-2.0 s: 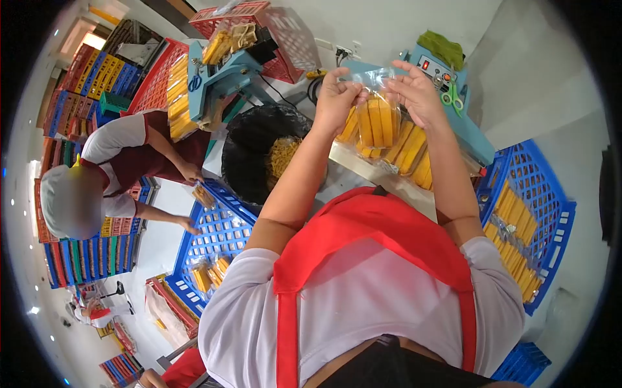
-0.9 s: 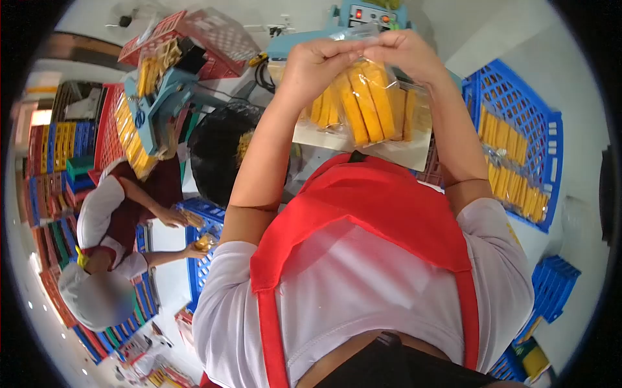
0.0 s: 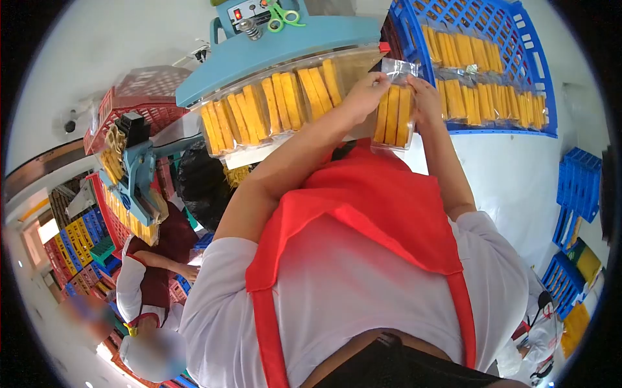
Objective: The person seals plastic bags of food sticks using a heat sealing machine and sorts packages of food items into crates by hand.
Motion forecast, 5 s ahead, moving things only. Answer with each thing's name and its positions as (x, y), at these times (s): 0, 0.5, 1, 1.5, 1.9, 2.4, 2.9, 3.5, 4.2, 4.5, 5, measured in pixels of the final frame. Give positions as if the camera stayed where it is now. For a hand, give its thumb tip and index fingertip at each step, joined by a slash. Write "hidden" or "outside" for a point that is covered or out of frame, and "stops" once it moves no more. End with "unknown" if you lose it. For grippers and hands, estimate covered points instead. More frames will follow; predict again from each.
clear bag of yellow food sticks: (395, 113) (384, 89) (390, 87) (376, 83) (366, 83) (357, 87) (351, 93) (347, 89) hidden hidden hidden
left hand: (388, 82)/(387, 78) (365, 62)/(365, 59) (377, 60)/(378, 53) (354, 56)/(352, 52) (333, 109)/(326, 85) (332, 115)/(319, 87) (334, 123)/(316, 87) (331, 129)/(320, 93) (235, 224)/(236, 221) (300, 272)/(302, 271) (317, 251)/(323, 248)
right hand: (410, 76)/(405, 78) (388, 52)/(383, 51) (399, 52)/(393, 54) (382, 69)/(376, 56) (372, 72)/(365, 61) (371, 72)/(364, 68) (371, 74)/(366, 69) (390, 61)/(385, 63) (189, 80)/(189, 68) (187, 90)/(193, 74) (188, 91)/(191, 72)

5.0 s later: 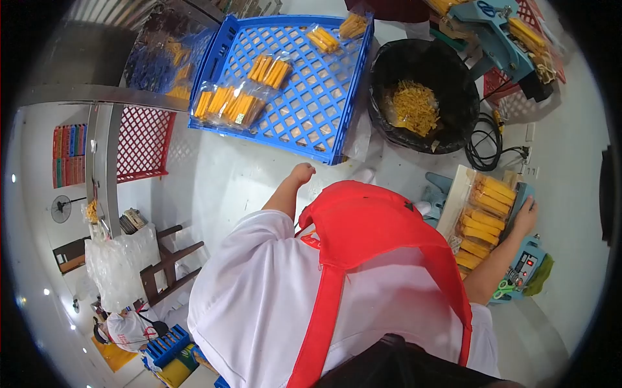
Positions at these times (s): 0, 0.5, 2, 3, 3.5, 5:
clear bag of yellow food sticks: (244, 109) (244, 109) (255, 105) (281, 67) (484, 57) (445, 59)
left hand: (316, 168)/(313, 173) (317, 176)/(311, 175) (268, 99)/(262, 99) (265, 75)/(267, 73) (453, 52)/outside (407, 84)/(441, 28)
right hand: (530, 196)/(535, 203) (530, 200)/(531, 201) (539, 211)/(539, 215) (522, 166)/(532, 167) (509, 105)/(477, 67) (495, 115)/(456, 78)

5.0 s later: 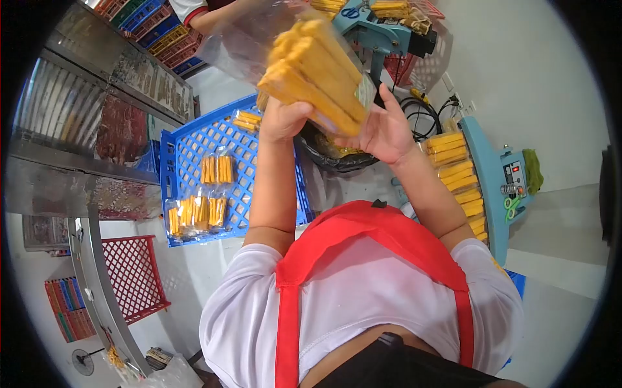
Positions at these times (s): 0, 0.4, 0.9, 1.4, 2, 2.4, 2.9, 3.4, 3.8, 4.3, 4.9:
clear bag of yellow food sticks: (311, 76) (329, 62) (346, 90) (322, 90) (315, 121) (315, 126) (327, 130) (357, 127) (349, 130) (342, 125) (337, 123)
left hand: (307, 107)/(311, 58) (315, 70)/(301, 43) (279, 69)/(293, 55) (259, 108)/(286, 86) (269, 103)/(296, 97) (269, 108)/(299, 103) (285, 114)/(310, 109) (315, 123)/(329, 119) (311, 122)/(327, 118) (296, 107)/(311, 105) (297, 110)/(314, 109)
right hand: (383, 85)/(343, 84) (377, 78)/(349, 68) (357, 118)/(345, 92) (320, 122)/(323, 90) (379, 122)/(361, 106) (349, 150)/(335, 100) (356, 153)/(348, 109) (393, 135)/(372, 93) (390, 142)/(371, 103) (377, 125)/(375, 104) (375, 129)/(376, 123)

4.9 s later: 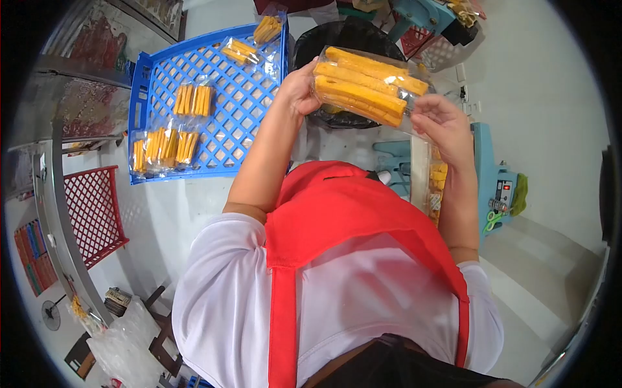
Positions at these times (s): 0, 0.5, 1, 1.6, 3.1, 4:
clear bag of yellow food sticks: (367, 87) (369, 99) (426, 109) (395, 24) (404, 40) (399, 93)
left hand: (317, 56)/(338, 60) (327, 56)/(345, 59) (345, 74)/(334, 60) (407, 54)/outside (409, 77)/(395, 9) (384, 74)/(418, 85)
right hand: (416, 115)/(419, 108) (419, 122)/(412, 114) (427, 60)/(437, 65) (472, 60)/(450, 52) (442, 76)/(431, 50) (401, 50)/(385, 57)

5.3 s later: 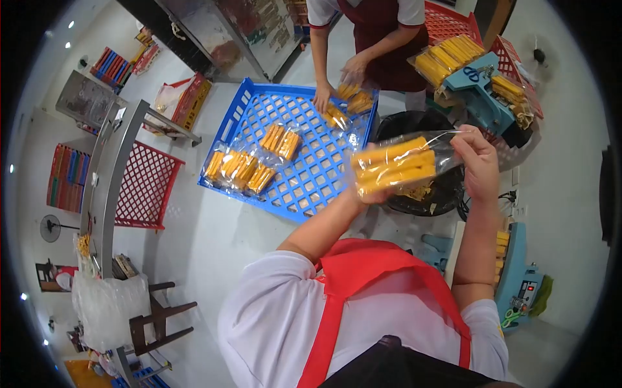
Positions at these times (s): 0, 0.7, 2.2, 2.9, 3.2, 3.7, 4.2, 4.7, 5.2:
clear bag of yellow food sticks: (397, 166) (338, 194) (325, 215) (325, 215) (325, 215) (325, 215) (325, 215) (325, 215) hidden
clear bag of yellow food sticks: (289, 145) (289, 145) (295, 139) (358, 112) (409, 108) (449, 136) (452, 139) (446, 161) (444, 130)
left hand: (372, 143)/(405, 152) (334, 192)/(345, 193) (288, 158)/(285, 159) (311, 102)/(311, 100) (396, 95)/(367, 29) (434, 139)/(428, 86) (437, 116)/(427, 81) (417, 150)/(439, 133) (360, 106)/(402, 98)
right hand: (454, 145)/(452, 145) (340, 222)/(336, 216) (383, 220)/(383, 218) (388, 153)/(370, 162) (432, 130)/(405, 127) (463, 150)/(428, 145) (445, 164)/(438, 135) (508, 127)/(509, 106) (497, 173)/(491, 172)

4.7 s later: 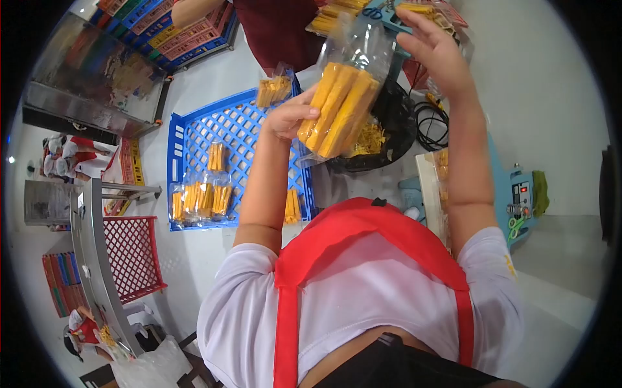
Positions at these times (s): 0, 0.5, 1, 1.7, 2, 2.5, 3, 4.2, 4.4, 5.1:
clear bag of yellow food sticks: (340, 105) (322, 74) (317, 78) (373, 70) (392, 79) (388, 86) (381, 85) (363, 87) (375, 92) (373, 99)
left hand: (315, 110)/(338, 82) (250, 96)/(288, 68) (261, 82)/(290, 57) (310, 59)/(358, 39) (367, 63)/(389, 49) (360, 80)/(384, 64) (360, 81)/(378, 62) (338, 81)/(356, 62) (354, 86)/(370, 69) (348, 93)/(370, 77)
right hand: (398, 38)/(394, 18) (407, 89)/(401, 92) (384, 132)/(365, 117) (414, 117)/(419, 85) (425, 132)/(425, 104) (410, 139)/(412, 109) (396, 141)/(399, 100) (406, 139)/(408, 124) (412, 126)/(416, 102) (397, 130)/(401, 105)

